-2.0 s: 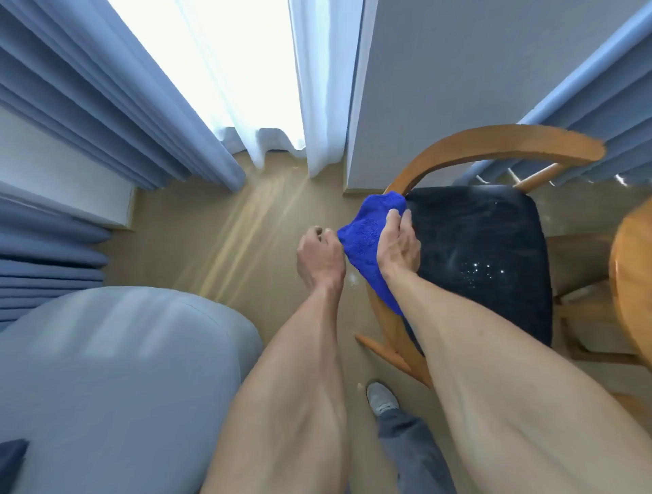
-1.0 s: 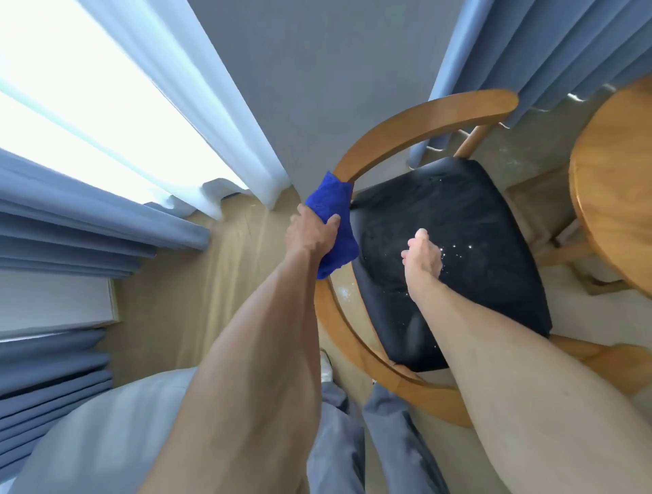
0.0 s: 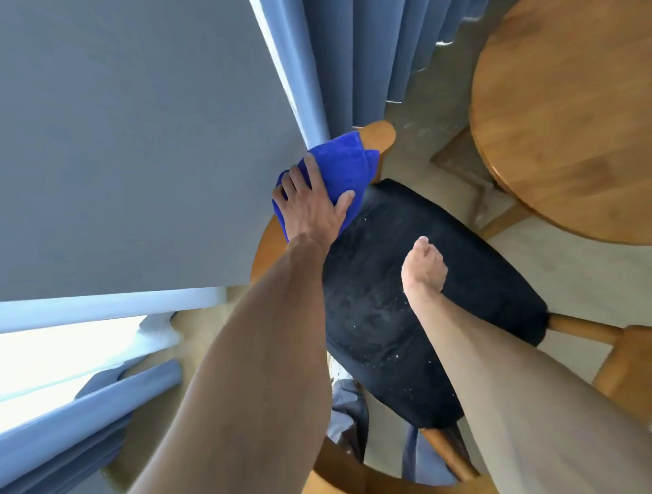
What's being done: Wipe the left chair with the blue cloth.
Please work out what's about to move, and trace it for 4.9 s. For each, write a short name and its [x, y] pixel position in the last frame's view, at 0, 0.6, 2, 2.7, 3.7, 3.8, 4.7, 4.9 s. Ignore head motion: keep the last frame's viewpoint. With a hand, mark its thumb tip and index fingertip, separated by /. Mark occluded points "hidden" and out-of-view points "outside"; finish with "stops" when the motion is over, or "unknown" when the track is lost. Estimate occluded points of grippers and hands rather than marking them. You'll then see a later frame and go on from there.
blue cloth: [334, 180] [401, 136] [316, 205] [271, 310] [260, 402] [260, 408] outside outside
left hand: [347, 189]/[304, 159] [413, 118]/[390, 121] [287, 188]/[290, 210] [244, 320]/[254, 310] [239, 424]/[245, 399] [240, 429]/[224, 402] outside outside
right hand: [429, 238]/[414, 250] [477, 220]/[464, 234] [368, 223]/[360, 239] [327, 308]/[328, 308] [351, 399]/[353, 391] [357, 405]/[358, 396] outside/[471, 493] outside/[518, 493]

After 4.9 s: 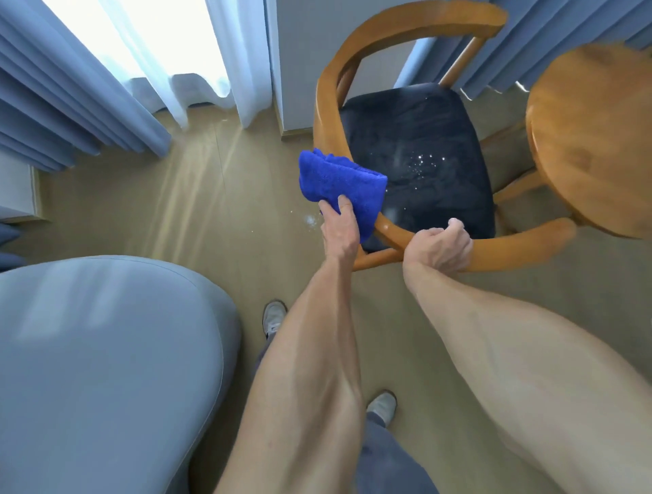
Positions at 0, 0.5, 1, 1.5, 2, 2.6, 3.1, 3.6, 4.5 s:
blue cloth: [344, 187] [433, 259] [416, 251] [424, 246] [456, 252] [558, 239] [573, 227] [542, 225] [443, 240]
left hand: [340, 196]/[339, 203] [424, 287]/[425, 292] [371, 257]/[372, 242] [424, 199]/[426, 191] [438, 196]/[434, 216] [462, 224]/[455, 234] [464, 225]/[460, 233] [463, 225]/[458, 232] [336, 151]/[325, 166]
right hand: [444, 233]/[451, 223] [488, 283]/[495, 262] [403, 278]/[431, 237] [405, 266]/[432, 229] [460, 274]/[475, 233] [568, 260]/[607, 231] [583, 237]/[576, 231] [558, 205]/[550, 217] [444, 216]/[442, 226]

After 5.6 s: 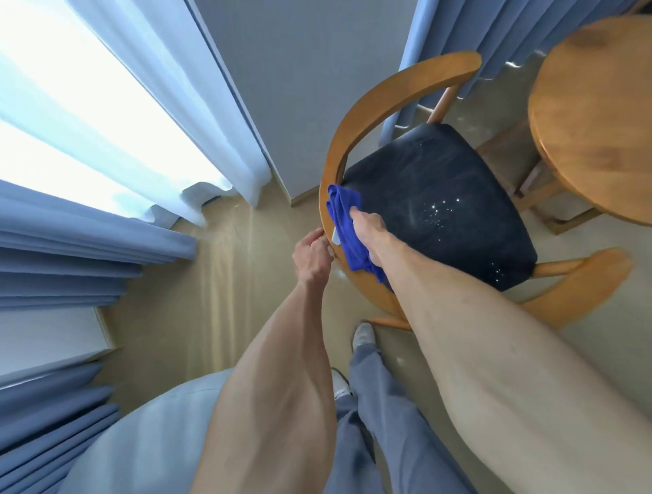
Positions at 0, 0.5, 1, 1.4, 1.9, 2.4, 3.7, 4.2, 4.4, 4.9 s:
blue cloth: [351, 230] [343, 169] [409, 101] [478, 67] [452, 101] [462, 136] [394, 162] stops
left hand: [326, 246]/[340, 234] [315, 206]/[332, 198] [347, 109]/[353, 121] [350, 93]/[352, 114] [351, 94]/[345, 110] [447, 141]/[442, 158] [370, 193]/[361, 191] [376, 182]/[358, 165] [379, 183]/[365, 156] [352, 212]/[352, 226]
right hand: [349, 207]/[349, 222] [345, 151]/[343, 168] [413, 89]/[409, 107] [483, 61]/[475, 80] [465, 100]/[455, 105] [468, 146]/[468, 149] [396, 163]/[392, 142] [389, 167]/[381, 154] [400, 159]/[389, 147] [385, 159]/[382, 144]

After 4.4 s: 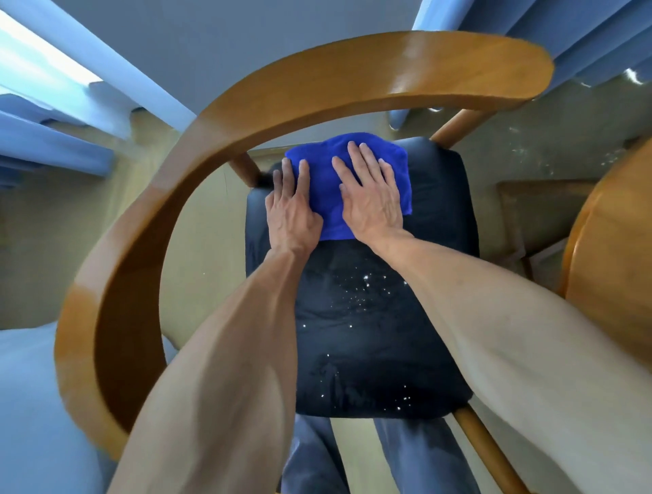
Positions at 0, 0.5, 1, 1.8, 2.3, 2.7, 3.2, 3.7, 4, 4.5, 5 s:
blue cloth: [344, 185] [349, 184] [316, 187] [359, 178] [413, 175] [433, 195] [449, 278] [453, 260] [409, 236] [363, 254] [373, 260]
left hand: [301, 211]/[297, 159] [245, 238]/[251, 250] [234, 256]/[250, 267] [237, 257]/[243, 266] [283, 209]/[260, 190] [282, 206]/[260, 190] [285, 215]/[264, 196] [274, 225]/[261, 210] [241, 250]/[236, 239] [227, 267]/[219, 254] [304, 266]/[285, 238]
right hand: [350, 186]/[344, 158] [325, 178]/[338, 148] [266, 188]/[284, 159] [335, 157]/[340, 152] [399, 153]/[400, 145] [419, 180]/[419, 173] [435, 259]/[452, 244] [438, 238]/[446, 219] [377, 225]/[379, 200] [323, 259]/[327, 228] [355, 273]/[361, 242]

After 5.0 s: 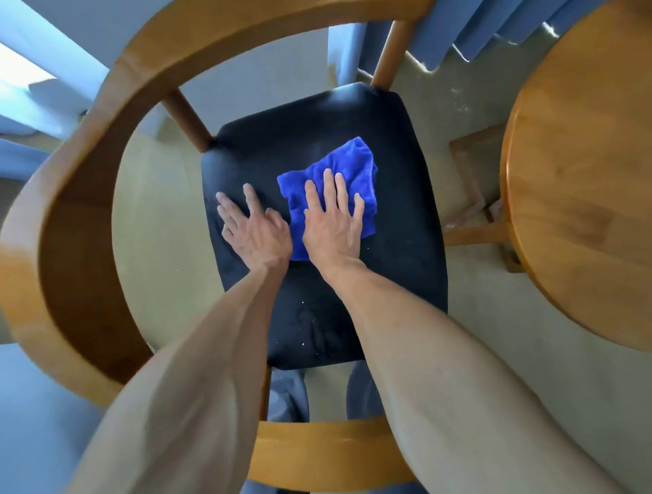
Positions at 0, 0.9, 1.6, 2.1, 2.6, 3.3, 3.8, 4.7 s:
blue cloth: [330, 198] [407, 230] [282, 254] [285, 243] [246, 193] [230, 208] [269, 308] [413, 294]
left hand: [263, 213]/[241, 188] [255, 292]/[230, 279] [193, 308]/[191, 307] [294, 258]/[287, 215] [233, 202]/[223, 176] [229, 206]/[202, 192] [272, 311]/[254, 304] [310, 279]/[293, 273]
right hand: [315, 213]/[316, 182] [387, 237]/[396, 214] [263, 262]/[251, 237] [392, 253]/[394, 219] [350, 225]/[345, 198] [343, 232]/[338, 204] [359, 239]/[346, 210] [438, 206]/[438, 198]

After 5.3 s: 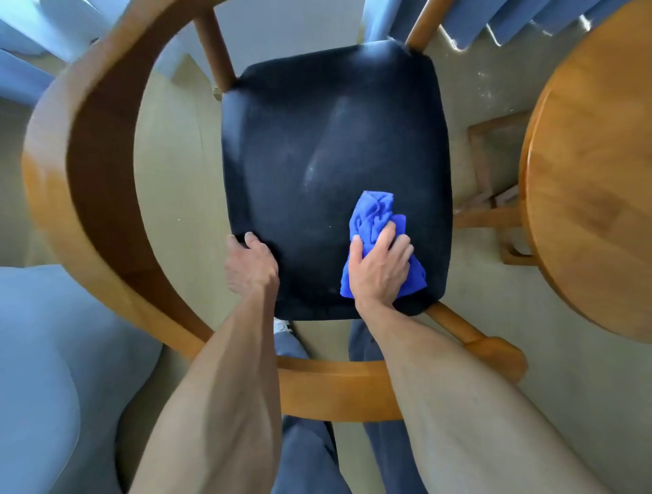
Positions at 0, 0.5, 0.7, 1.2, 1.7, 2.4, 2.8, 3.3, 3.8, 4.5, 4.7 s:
blue cloth: [380, 244] [308, 218] [369, 179] [380, 175] [313, 208] [372, 262] [376, 275] [376, 275] [376, 275] [374, 293] [371, 274]
left hand: [243, 236]/[242, 246] [234, 244]/[243, 251] [237, 246]/[236, 241] [253, 240]/[240, 215] [253, 248]/[247, 234] [313, 251]/[308, 241] [332, 266]/[323, 245] [315, 433]/[318, 402] [317, 492]/[306, 471] [290, 337]/[297, 318] [294, 323]/[294, 309]
right hand: [360, 239]/[393, 231] [291, 220]/[301, 193] [352, 174]/[372, 144] [355, 168]/[372, 144] [297, 207]/[300, 180] [353, 246]/[378, 238] [419, 248]/[422, 235] [448, 413]/[451, 409] [395, 486]/[401, 466] [346, 297]/[346, 297] [352, 291]/[358, 273]

